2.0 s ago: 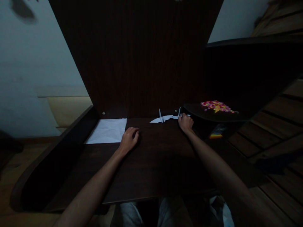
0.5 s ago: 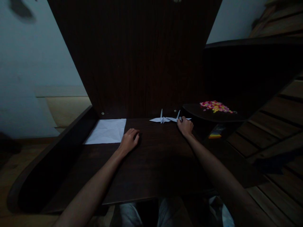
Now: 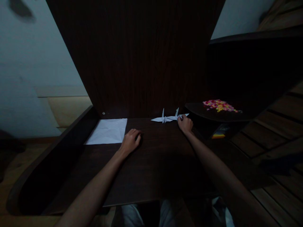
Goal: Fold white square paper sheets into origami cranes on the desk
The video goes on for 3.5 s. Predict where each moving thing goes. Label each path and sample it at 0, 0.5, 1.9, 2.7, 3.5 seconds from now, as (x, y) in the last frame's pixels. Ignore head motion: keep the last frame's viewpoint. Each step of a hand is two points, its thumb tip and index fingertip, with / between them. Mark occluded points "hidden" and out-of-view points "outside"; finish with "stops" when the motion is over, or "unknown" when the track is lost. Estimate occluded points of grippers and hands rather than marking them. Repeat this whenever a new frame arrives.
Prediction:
left hand: (140, 135)/(142, 134) (139, 135)/(141, 133) (124, 131)/(118, 130) (124, 130)/(119, 133) (122, 128)/(118, 128)
right hand: (180, 118)/(181, 118) (178, 124)/(180, 124) (164, 122)/(169, 126) (154, 138)/(154, 140) (149, 143)/(148, 135)

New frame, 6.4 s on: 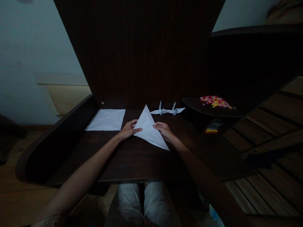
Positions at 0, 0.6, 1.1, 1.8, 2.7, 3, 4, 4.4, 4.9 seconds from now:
white square paper sheet: (149, 129) (149, 133) (147, 128) (144, 124) (143, 128) (144, 127) (148, 132) (148, 136) (147, 128)
left hand: (143, 130)/(142, 122) (136, 126)/(140, 126) (141, 128)/(140, 123) (145, 127)/(143, 124) (142, 128)/(142, 125) (143, 128)/(144, 124) (147, 132)/(147, 132) (148, 135)/(148, 136) (146, 129)/(147, 129)
right hand: (153, 127)/(154, 127) (156, 124)/(153, 125) (150, 131)/(148, 123) (147, 130)/(147, 129) (150, 127)/(149, 125) (150, 128)/(149, 125) (152, 124)/(152, 127) (154, 123)/(154, 128) (147, 132)/(150, 134)

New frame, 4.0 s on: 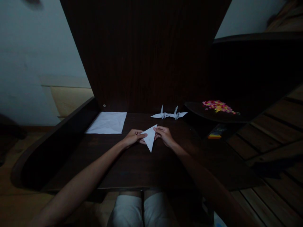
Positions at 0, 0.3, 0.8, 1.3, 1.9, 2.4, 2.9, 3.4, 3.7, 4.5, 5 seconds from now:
white square paper sheet: (150, 137) (150, 141) (148, 132) (145, 127) (148, 132) (149, 132) (151, 131) (145, 128) (144, 130) (147, 135) (148, 131)
left hand: (149, 136)/(149, 136) (149, 139)/(149, 140) (147, 133)/(148, 134) (144, 129)/(144, 129) (146, 131)/(146, 133) (146, 136)/(147, 126) (147, 137)/(147, 126) (143, 127)/(144, 132) (144, 128)/(144, 131) (144, 129)/(145, 135) (142, 128)/(143, 127)
right hand: (154, 128)/(153, 132) (156, 127)/(156, 132) (149, 137)/(151, 139) (149, 135)/(150, 137) (150, 133)/(152, 137) (152, 131)/(153, 135) (154, 128)/(152, 131) (152, 131)/(152, 134) (151, 131)/(155, 126) (154, 129)/(151, 130) (157, 125)/(155, 130)

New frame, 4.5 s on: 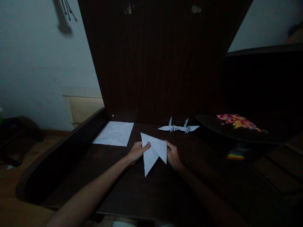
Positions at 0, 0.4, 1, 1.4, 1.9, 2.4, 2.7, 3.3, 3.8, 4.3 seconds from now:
white square paper sheet: (153, 150) (155, 145) (149, 149) (150, 158) (151, 140) (151, 141) (151, 140) (155, 143) stops
left hand: (151, 143)/(151, 149) (149, 142)/(150, 140) (154, 147)/(152, 145) (156, 153)/(154, 151) (137, 130)/(137, 132) (140, 132)/(140, 134) (138, 131)/(137, 133) (145, 140)/(142, 134) (146, 143)/(141, 130) (146, 141)/(143, 134)
right hand: (162, 144)/(159, 145) (165, 140)/(162, 144) (160, 144)/(160, 139) (166, 139)/(158, 144) (171, 143)/(170, 143) (171, 141)/(169, 134) (169, 147)/(165, 139) (167, 142)/(166, 142) (165, 147)/(165, 143) (170, 139)/(169, 137)

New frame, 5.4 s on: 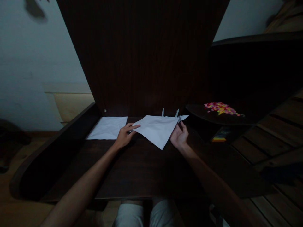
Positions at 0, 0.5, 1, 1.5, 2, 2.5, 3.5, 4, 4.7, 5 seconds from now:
white square paper sheet: (157, 129) (152, 121) (149, 131) (150, 134) (152, 134) (152, 134) (145, 136) (144, 138) (147, 139) (149, 139)
left hand: (138, 131)/(140, 127) (133, 125)/(133, 130) (136, 129)/(134, 129) (141, 139)/(138, 132) (141, 142)/(146, 140) (145, 145)/(148, 140) (134, 130)/(132, 122) (134, 131)/(134, 130) (143, 143)/(152, 136) (148, 147)/(154, 142)
right hand: (179, 122)/(170, 120) (164, 127)/(165, 123) (160, 132)/(161, 129) (159, 135)/(160, 132) (158, 137)/(158, 132) (157, 137)/(157, 134) (152, 145)/(148, 136) (152, 146)/(147, 137) (151, 147)/(149, 133) (152, 146)/(149, 132)

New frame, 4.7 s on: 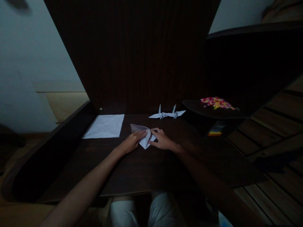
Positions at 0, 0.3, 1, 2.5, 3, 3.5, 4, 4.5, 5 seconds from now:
white square paper sheet: (144, 136) (147, 136) (146, 138) (148, 139) (148, 140) (148, 142) (147, 141) stops
left hand: (140, 140)/(149, 133) (146, 143)/(151, 138) (145, 141)/(147, 134) (140, 138)/(144, 131) (141, 139)/(146, 131) (143, 139)/(146, 132) (141, 139)/(146, 138) (145, 148)/(147, 140) (146, 143)/(146, 142)
right hand: (149, 143)/(146, 130) (150, 143)/(147, 128) (151, 139)/(146, 133) (154, 137)/(149, 127) (153, 135)/(150, 132) (153, 136)/(151, 136) (152, 136)/(147, 137) (154, 136)/(148, 137) (149, 146)/(147, 143)

